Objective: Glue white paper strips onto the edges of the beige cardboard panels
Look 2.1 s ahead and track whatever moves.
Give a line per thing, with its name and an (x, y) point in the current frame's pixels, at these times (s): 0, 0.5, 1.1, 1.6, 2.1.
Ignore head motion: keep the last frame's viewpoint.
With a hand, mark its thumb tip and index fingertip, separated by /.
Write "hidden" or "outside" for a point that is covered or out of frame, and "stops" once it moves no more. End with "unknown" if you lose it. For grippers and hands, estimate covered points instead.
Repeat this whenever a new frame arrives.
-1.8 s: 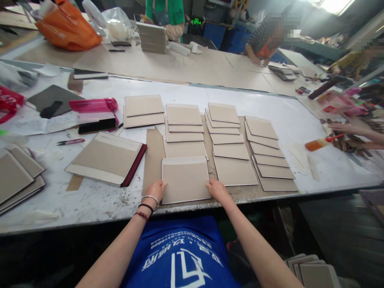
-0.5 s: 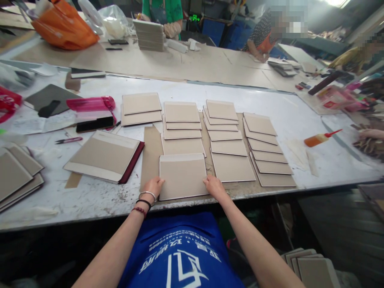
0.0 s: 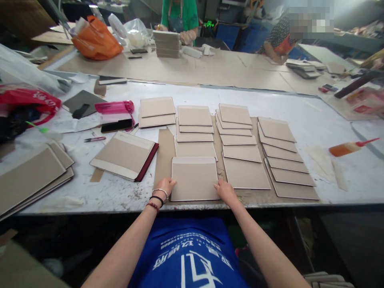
left hand: (177, 182)/(172, 187) (175, 182)/(172, 188) (174, 185)/(181, 178) (180, 184)/(189, 180) (194, 188)/(194, 174)

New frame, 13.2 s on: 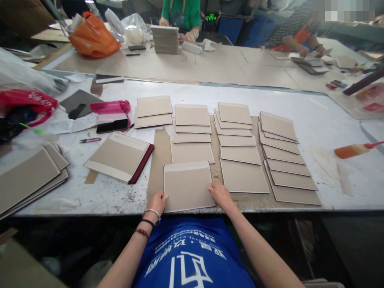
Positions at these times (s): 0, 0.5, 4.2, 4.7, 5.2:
left hand: (166, 196)/(165, 201) (166, 196)/(165, 201) (179, 190)/(181, 178) (164, 183)/(160, 177) unknown
right hand: (210, 188)/(211, 189) (210, 188)/(211, 189) (207, 179)/(208, 174) (207, 173)/(207, 173) (197, 170)/(195, 155)

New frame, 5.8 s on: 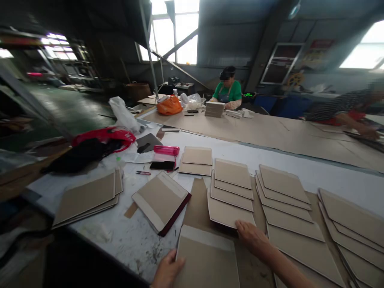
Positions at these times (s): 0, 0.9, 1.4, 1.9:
beige cardboard panel with white strip: (207, 262) (221, 245) stops
stack of beige and maroon covers: (161, 201) (158, 202) (145, 201) (158, 214)
right hand: (241, 229)/(235, 225) (180, 191)/(184, 191) (171, 206)/(175, 215) (173, 225)/(171, 232)

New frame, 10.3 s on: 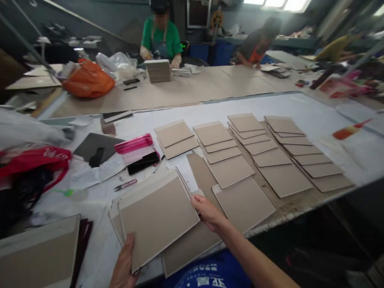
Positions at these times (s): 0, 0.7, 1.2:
fanned stack of beige panels: (155, 218) (118, 233) hidden
beige cardboard panel with white strip: hidden (163, 180) (183, 214)
left hand: (137, 234)/(138, 227) (102, 262)/(95, 255) unknown
right hand: (190, 198)/(188, 204) (190, 178)/(190, 186) (206, 207)/(204, 211)

